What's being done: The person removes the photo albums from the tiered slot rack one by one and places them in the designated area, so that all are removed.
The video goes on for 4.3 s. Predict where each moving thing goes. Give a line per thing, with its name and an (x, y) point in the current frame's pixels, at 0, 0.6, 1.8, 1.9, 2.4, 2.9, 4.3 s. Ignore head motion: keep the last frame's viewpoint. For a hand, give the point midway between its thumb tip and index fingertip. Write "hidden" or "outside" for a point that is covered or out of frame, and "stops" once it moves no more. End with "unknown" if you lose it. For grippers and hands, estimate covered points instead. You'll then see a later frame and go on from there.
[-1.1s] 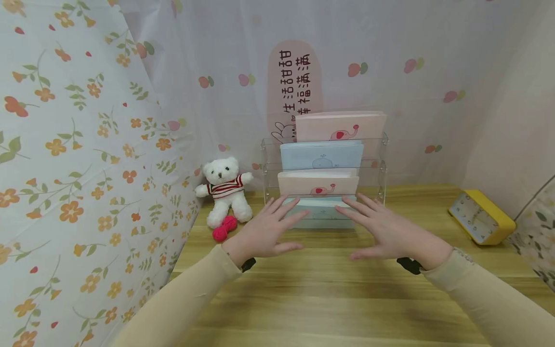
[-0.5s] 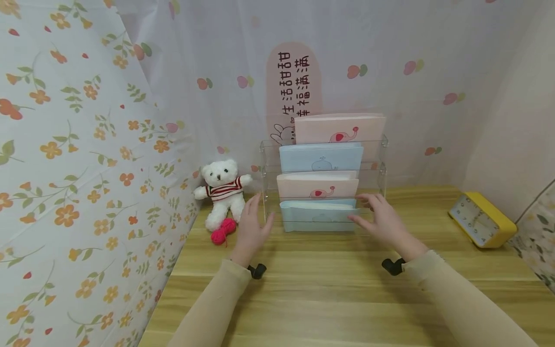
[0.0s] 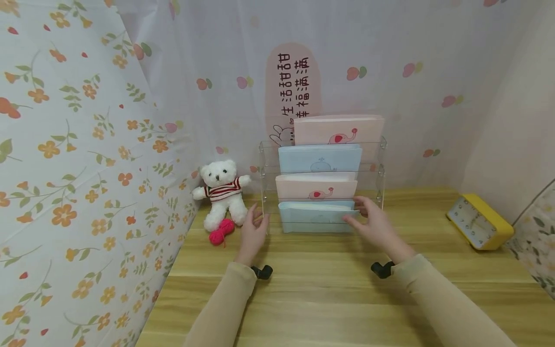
blue whale photo album: (317, 217) (318, 218) (325, 217) (325, 224) (327, 244) (331, 247) (331, 286)
right hand: (352, 208) (340, 210) (354, 208) (354, 213) (353, 227) (355, 230) (344, 265)

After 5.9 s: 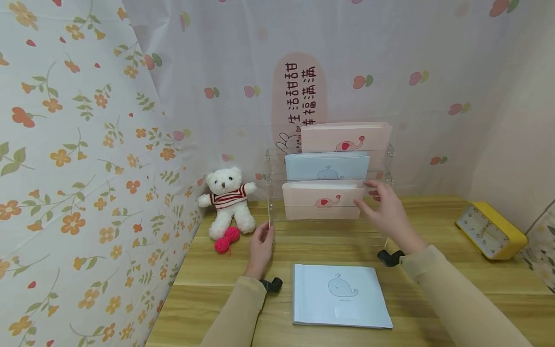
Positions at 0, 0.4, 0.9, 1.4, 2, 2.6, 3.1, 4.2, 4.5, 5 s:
blue whale photo album: (340, 295) (340, 295) (340, 295) (340, 295) (340, 295) (340, 295) (340, 295) (340, 295) (342, 320) (341, 325)
pink elephant photo album: (323, 200) (323, 200) (323, 201) (323, 201) (323, 197) (328, 201) (331, 234) (334, 246) (335, 260) (336, 267)
right hand: (363, 193) (355, 184) (339, 188) (338, 191) (342, 188) (356, 195) (352, 222) (350, 230) (348, 241) (347, 247)

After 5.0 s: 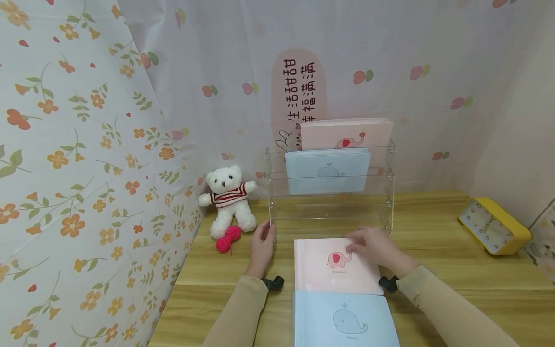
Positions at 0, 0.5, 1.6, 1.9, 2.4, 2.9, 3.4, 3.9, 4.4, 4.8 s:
blue whale photo album: (328, 172) (328, 172) (328, 172) (328, 172) (328, 172) (327, 173) (327, 173) (327, 168) (363, 138) (421, 150)
right hand: (348, 244) (348, 248) (353, 207) (364, 183) (371, 158) (361, 153) (350, 156) (355, 151) (403, 129) (470, 155)

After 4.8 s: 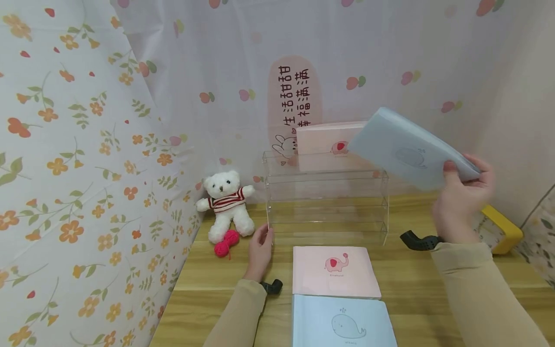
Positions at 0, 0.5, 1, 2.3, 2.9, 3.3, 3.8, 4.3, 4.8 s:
blue whale photo album: (411, 151) (451, 182) (434, 202) (418, 217) (411, 218) (408, 221) stops
right hand: (459, 156) (505, 199) (473, 214) (452, 219) (446, 222) (443, 228) (438, 233) stops

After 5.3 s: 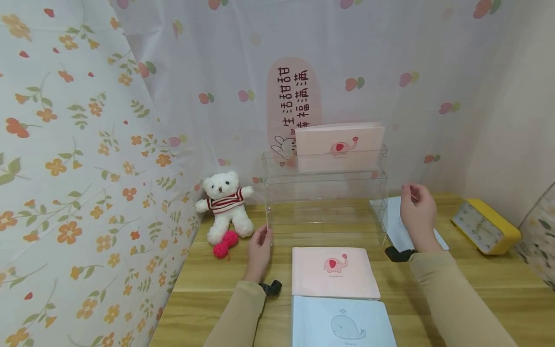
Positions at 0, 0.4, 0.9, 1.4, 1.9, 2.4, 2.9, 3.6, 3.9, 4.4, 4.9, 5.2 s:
pink elephant photo album: (340, 147) (340, 147) (339, 148) (338, 148) (337, 149) (339, 135) (358, 142) (401, 201) (411, 219) (423, 255) (433, 271) (439, 275)
right hand: (410, 186) (390, 134) (367, 123) (357, 129) (359, 132) (367, 123) (394, 124) (439, 189) (447, 210) (455, 239) (462, 252) (465, 253)

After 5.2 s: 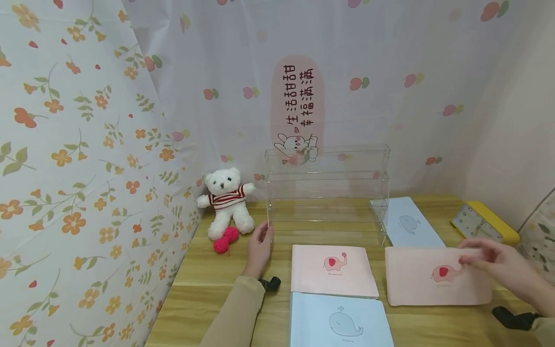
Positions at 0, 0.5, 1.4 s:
pink elephant photo album: (438, 276) (441, 283) (435, 288)
right hand: (465, 255) (458, 254) (446, 263)

